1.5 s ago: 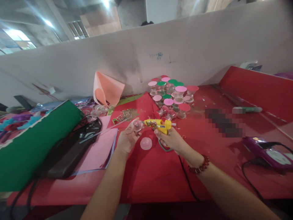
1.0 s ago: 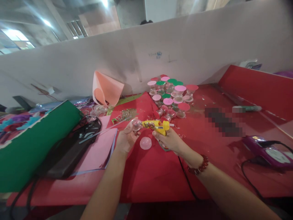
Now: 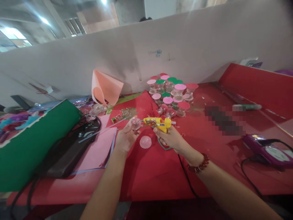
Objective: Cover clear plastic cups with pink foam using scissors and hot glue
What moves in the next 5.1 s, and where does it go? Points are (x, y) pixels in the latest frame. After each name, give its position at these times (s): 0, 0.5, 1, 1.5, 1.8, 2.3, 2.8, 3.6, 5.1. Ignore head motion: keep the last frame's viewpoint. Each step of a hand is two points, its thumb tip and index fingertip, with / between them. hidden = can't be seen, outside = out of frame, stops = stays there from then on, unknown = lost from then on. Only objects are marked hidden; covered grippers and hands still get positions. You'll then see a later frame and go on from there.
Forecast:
yellow hot glue gun: (162, 124) (161, 125) (161, 125) (162, 125) (162, 125) (161, 125) (162, 124) (162, 124) (195, 134)
clear plastic cup: (136, 123) (135, 124) (135, 123) (137, 124) (137, 124) (135, 124) (136, 124) (136, 124) (142, 137)
left hand: (132, 124)/(134, 117) (132, 124)/(134, 116) (132, 124)/(134, 116) (134, 125)/(136, 117) (135, 125)/(136, 117) (133, 124)/(134, 117) (133, 124)/(135, 117) (134, 124)/(134, 116) (143, 144)/(140, 123)
right hand: (152, 129)/(160, 134) (151, 131)/(158, 136) (152, 130)/(159, 135) (152, 129)/(160, 134) (151, 130)/(159, 135) (151, 131)/(159, 136) (152, 129)/(160, 134) (152, 129)/(159, 135) (144, 145)/(140, 127)

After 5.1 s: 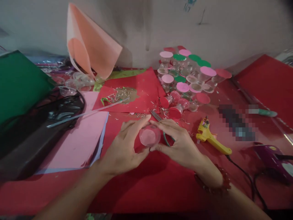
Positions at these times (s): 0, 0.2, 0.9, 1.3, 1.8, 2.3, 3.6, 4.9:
clear plastic cup: (149, 136) (148, 135) (148, 136) (149, 136) (153, 129) (169, 115) (175, 117) (166, 125)
plastic cup with pink foam cover: (152, 133) (152, 133) (152, 133) (152, 133) (152, 132) (151, 119) (156, 116) (161, 123)
left hand: (148, 145)/(151, 116) (146, 142)/(150, 115) (146, 141)/(150, 126) (152, 149)/(146, 113) (149, 140)/(150, 120) (158, 128)/(157, 113) (164, 125)/(158, 105) (164, 133)/(162, 104)
right hand: (151, 147)/(148, 122) (150, 145)/(147, 120) (150, 143)/(148, 122) (149, 155)/(150, 118) (150, 145)/(152, 114) (169, 125)/(170, 106) (182, 123)/(175, 101) (163, 133)/(163, 117)

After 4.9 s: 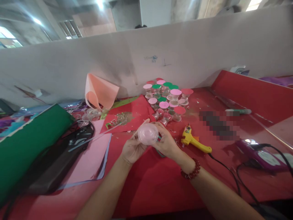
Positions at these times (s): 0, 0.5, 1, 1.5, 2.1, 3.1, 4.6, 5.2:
clear plastic cup: (148, 134) (148, 129) (150, 136) (146, 122) (143, 122) (144, 119) (151, 132) (150, 132)
left hand: (145, 139)/(145, 120) (144, 137)/(144, 123) (145, 140)/(145, 120) (144, 132)/(147, 125) (142, 129)/(150, 131) (142, 127)/(149, 132) (153, 137)/(149, 126) (153, 137)/(151, 127)
right hand: (147, 140)/(144, 128) (144, 142)/(145, 133) (147, 138)/(143, 129) (144, 141)/(146, 132) (146, 135)/(149, 137) (147, 135)/(148, 138) (145, 141)/(149, 123) (145, 140)/(149, 124)

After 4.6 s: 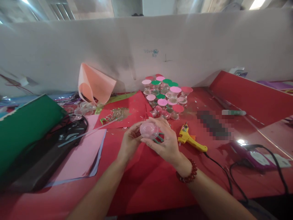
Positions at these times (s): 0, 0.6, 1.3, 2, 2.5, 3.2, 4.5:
clear plastic cup: (148, 130) (148, 129) (147, 129) (138, 119) (142, 119) (135, 132) (144, 125)
plastic cup with pink foam cover: (149, 131) (149, 131) (149, 132) (146, 127) (146, 130) (146, 131) (144, 127)
left hand: (150, 134)/(147, 123) (151, 135)/(148, 124) (151, 135)/(147, 123) (145, 129)/(143, 124) (145, 132)/(143, 126) (143, 133)/(144, 124) (139, 129)/(136, 119)
right hand: (142, 139)/(147, 119) (142, 138)/(147, 121) (141, 139)/(146, 120) (165, 121)/(157, 126) (144, 133)/(146, 122) (145, 136)/(143, 125) (145, 133)/(147, 122)

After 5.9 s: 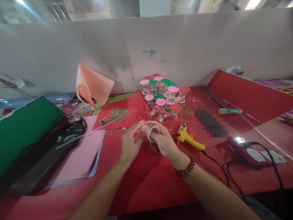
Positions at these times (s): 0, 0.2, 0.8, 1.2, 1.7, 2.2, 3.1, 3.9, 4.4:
clear plastic cup: (153, 133) (153, 132) (153, 131) (139, 126) (144, 128) (151, 134) (153, 135) (150, 136) (152, 135)
left hand: (146, 134)/(145, 124) (146, 134)/(145, 123) (146, 134)/(144, 123) (143, 131)/(139, 121) (144, 132)/(141, 122) (143, 135)/(145, 125) (141, 135)/(144, 124) (143, 128)/(146, 127) (144, 130)/(143, 125)
right hand: (146, 131)/(146, 124) (147, 131)/(146, 124) (147, 130)/(146, 125) (155, 120)/(148, 122) (151, 125)/(151, 119) (146, 133)/(145, 124) stops

